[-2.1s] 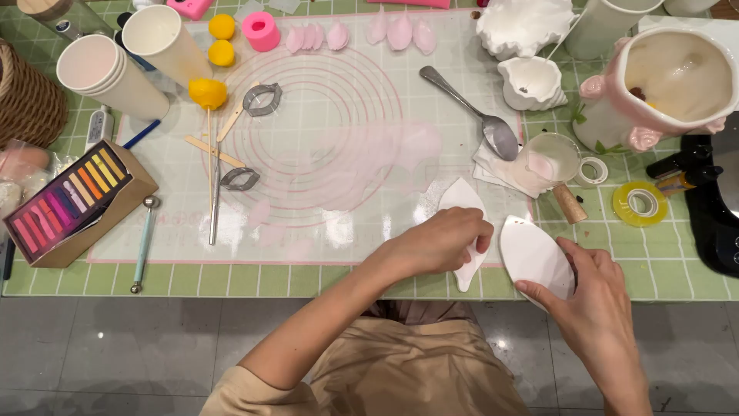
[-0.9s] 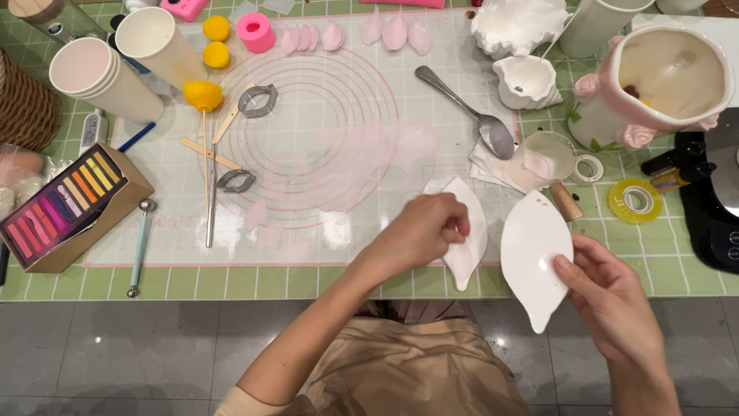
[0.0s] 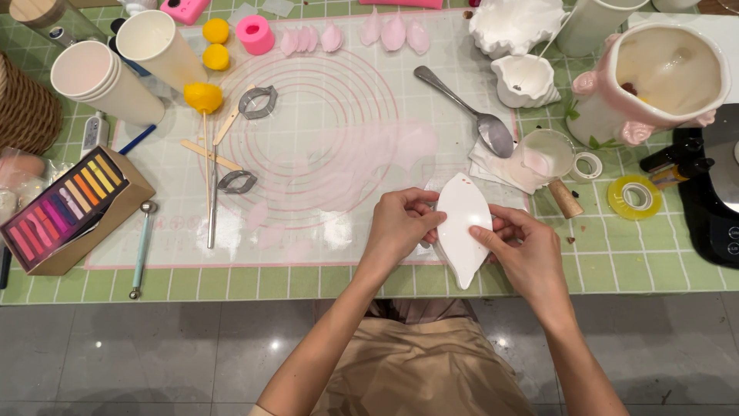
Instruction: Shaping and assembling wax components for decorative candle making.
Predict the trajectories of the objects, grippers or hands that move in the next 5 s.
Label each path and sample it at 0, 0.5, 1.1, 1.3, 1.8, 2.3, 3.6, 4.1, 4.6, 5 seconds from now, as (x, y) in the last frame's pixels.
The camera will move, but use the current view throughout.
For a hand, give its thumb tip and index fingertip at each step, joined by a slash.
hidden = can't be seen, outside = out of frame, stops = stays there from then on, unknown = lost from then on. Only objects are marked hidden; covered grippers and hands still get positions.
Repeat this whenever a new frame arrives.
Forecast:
white leaf-shaped veiner mold half with brown specks: (464, 228) (463, 229) (460, 230) (459, 229) (464, 228) (470, 192) (438, 152) (427, 147) (470, 123) (459, 125)
white leaf-shaped veiner mold half, textured: (461, 232) (461, 232) (461, 232) (443, 246) (457, 232) hidden (439, 96) (427, 89) (448, 74) (466, 61)
left hand: (442, 216)/(439, 200) (442, 218)/(438, 204) (439, 216)/(434, 204) (444, 219)/(430, 193) (450, 240)/(445, 165) (461, 220)/(430, 122) (444, 178)/(443, 171) (439, 172)/(438, 166) (454, 176)/(450, 168) (433, 167)/(430, 172)
right hand: (475, 231)/(483, 211) (473, 233)/(481, 213) (467, 235)/(490, 212) (464, 236)/(491, 211) (464, 236)/(489, 215) (483, 232)/(466, 217) (446, 193)/(447, 178) (436, 198)/(433, 180) (472, 167)/(462, 160) (455, 166)/(460, 157)

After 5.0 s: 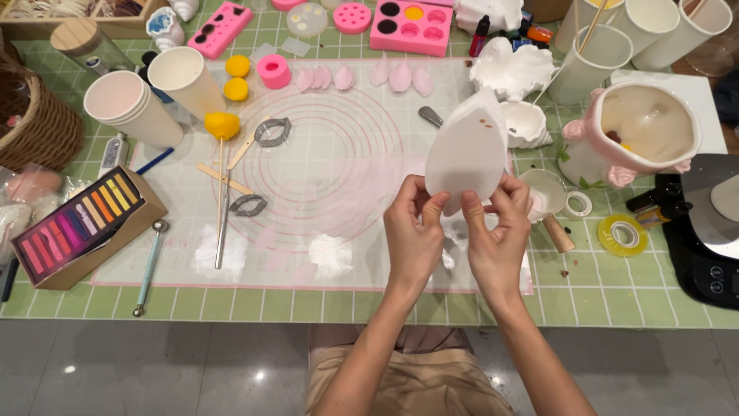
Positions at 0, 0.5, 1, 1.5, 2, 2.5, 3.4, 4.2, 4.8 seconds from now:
white leaf-shaped veiner mold half with brown specks: (466, 156) (493, 152) (499, 149) (517, 148) (502, 155) (501, 164) (510, 169) (486, 180) (450, 184)
white leaf-shaped veiner mold half, textured: (476, 102) (486, 107) (497, 112) (509, 117) (490, 127) (487, 144) (481, 172) hidden hidden
left hand: (442, 192)/(440, 197) (458, 188)/(460, 184) (456, 196)/(462, 201) (474, 201)/(468, 201) (461, 205)/(464, 210) (459, 208)/(460, 204) (473, 214)/(468, 214) (456, 207)/(458, 234) (445, 203)/(451, 199)
right hand: (463, 192)/(467, 184) (484, 191)/(476, 179) (492, 195)/(479, 180) (498, 176)/(480, 170) (487, 180)/(471, 176) (499, 183)/(472, 176) (502, 188)/(479, 177) (479, 199)/(469, 194) (447, 227)/(439, 218)

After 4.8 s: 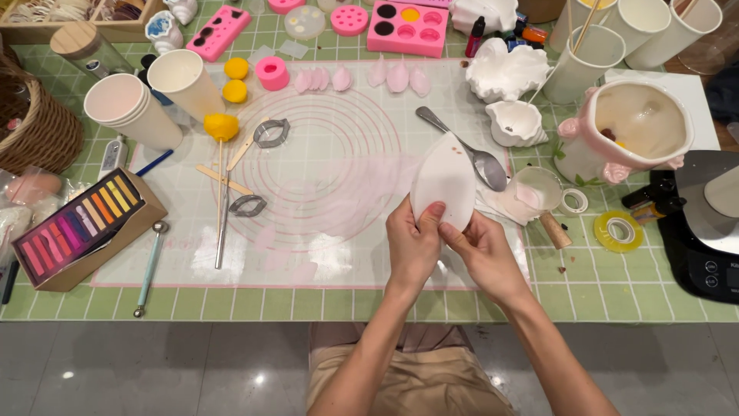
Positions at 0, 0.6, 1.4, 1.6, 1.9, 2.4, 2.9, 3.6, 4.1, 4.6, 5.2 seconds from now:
white leaf-shaped veiner mold half with brown specks: (445, 185) (432, 202) (459, 221) (473, 239) (474, 241) (479, 203) (479, 233) (483, 233) (481, 232) (479, 231) (471, 225)
white leaf-shaped veiner mold half, textured: hidden (432, 165) (456, 193) (461, 201) (470, 211) (480, 251) (489, 272) (490, 276) (488, 275) (487, 269) (482, 264)
thin pale pink wax petal: hidden hidden hidden hidden hidden (479, 269) hidden hidden hidden (478, 280) (465, 275)
left hand: (439, 203)/(446, 199) (436, 207)/(442, 203) (459, 214)/(461, 221) (480, 264)/(443, 219) (484, 295)/(476, 265) (448, 230)/(455, 210) (465, 287)/(471, 263) (478, 304)/(473, 280) (477, 307)/(469, 281) (481, 299)/(470, 276) (468, 287)/(457, 267)
right hand: (442, 227)/(434, 218) (442, 236)/(433, 226) (464, 247)/(453, 246) (480, 261)/(468, 250) (496, 277)/(479, 257) (479, 302)/(471, 267) (485, 302)/(479, 258) (487, 306)/(482, 261) (490, 314)/(484, 260) (497, 282)/(482, 263) (486, 275)/(476, 261)

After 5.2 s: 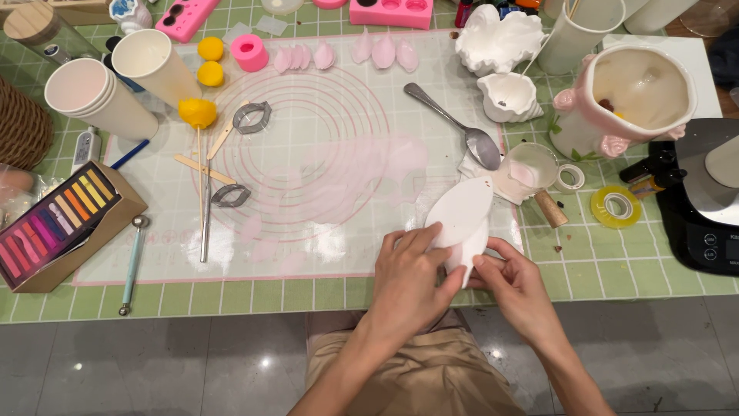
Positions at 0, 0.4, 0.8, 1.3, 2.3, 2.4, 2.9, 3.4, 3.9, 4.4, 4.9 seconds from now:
white leaf-shaped veiner mold half, textured: (473, 248) (455, 270) stops
thin pale pink wax petal: (456, 260) (459, 258) (475, 241) (459, 251) (446, 239) (452, 246) (464, 250) (473, 256) stops
teal ball-tipped modeling tool: (133, 265) (133, 265) (133, 265) (133, 265) (125, 258) (129, 250) (359, 265) (429, 259) (433, 254) (437, 267) (439, 259)
left hand: (459, 274)/(447, 253) (438, 260)/(449, 267) (458, 254)/(468, 252) (454, 264)/(444, 260) (134, 266)/(115, 268) (122, 268)/(114, 272) (359, 271)/(351, 267) (421, 267)/(411, 263) (423, 258)/(414, 262) (434, 272)/(418, 273) (436, 266)/(421, 271)
right hand: (478, 258)/(468, 244) (512, 251)/(503, 259) (522, 223)/(471, 193) (508, 224)/(472, 189) (440, 255)/(415, 198) (456, 226)/(418, 197) (492, 205)/(431, 199) (502, 207)/(441, 200) (502, 209)/(444, 215) (515, 208)/(446, 217) (509, 209)/(448, 223)

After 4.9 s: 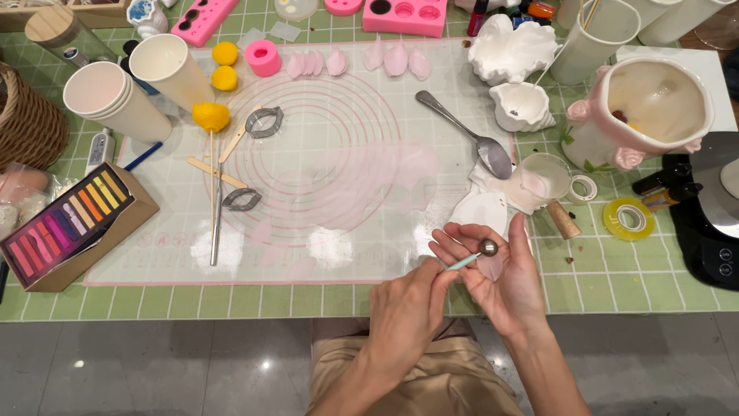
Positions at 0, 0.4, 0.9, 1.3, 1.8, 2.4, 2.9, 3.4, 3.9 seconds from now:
white leaf-shaped veiner mold half with brown specks: (479, 211) (479, 211) (479, 211) (479, 211) (479, 211) (479, 211) (460, 238) (500, 215) (405, 295)
thin pale pink wax petal: (490, 262) (476, 257) (462, 245) (526, 199) (537, 170) hidden hidden hidden hidden
teal ball-tipped modeling tool: (455, 266) (445, 253) (436, 228) (413, 212) (177, 249) (164, 261) stops
thin pale pink wax petal: (300, 268) (300, 268) (300, 268) (300, 268) (300, 268) (300, 268) (305, 268) (320, 262) (406, 254)
left hand: (452, 273)/(437, 278) (469, 261)/(457, 256) (456, 242)/(452, 248) (426, 222)/(427, 221) (181, 251)/(175, 254) (203, 269)/(197, 252) (306, 283)/(301, 260) (314, 267)/(310, 257) (394, 244)/(397, 235)
right hand: (526, 217)/(464, 230) (509, 217)/(457, 211) (473, 253)/(463, 241) (542, 212)/(540, 198) (554, 174)/(559, 165) (477, 256)/(483, 220) (450, 283)/(442, 238) (518, 220)/(496, 215) (402, 352)/(396, 319)

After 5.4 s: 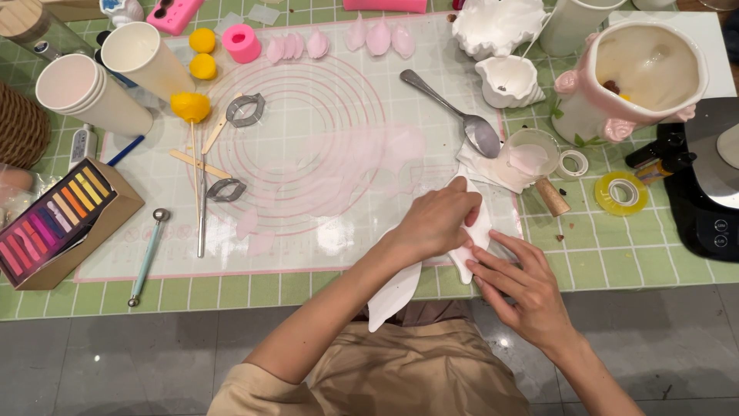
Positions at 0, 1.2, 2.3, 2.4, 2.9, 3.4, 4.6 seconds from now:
white leaf-shaped veiner mold half with brown specks: (394, 289) (426, 251) (467, 221) (467, 221) (469, 220) (470, 217) (449, 141)
white leaf-shaped veiner mold half, textured: (471, 240) (471, 240) hidden hidden hidden hidden (454, 89)
left hand: (467, 242)/(464, 223) (433, 237)/(431, 193) (468, 202)/(450, 173) (468, 203)/(450, 174) (469, 206)/(437, 184) (476, 217)/(448, 159) (443, 161)/(433, 155)
right hand: (481, 281)/(469, 263) (509, 251)/(501, 236) (488, 240)/(490, 221) (487, 240)/(490, 221) (473, 250)/(498, 257) (469, 249)/(496, 256) (451, 171)/(449, 162)

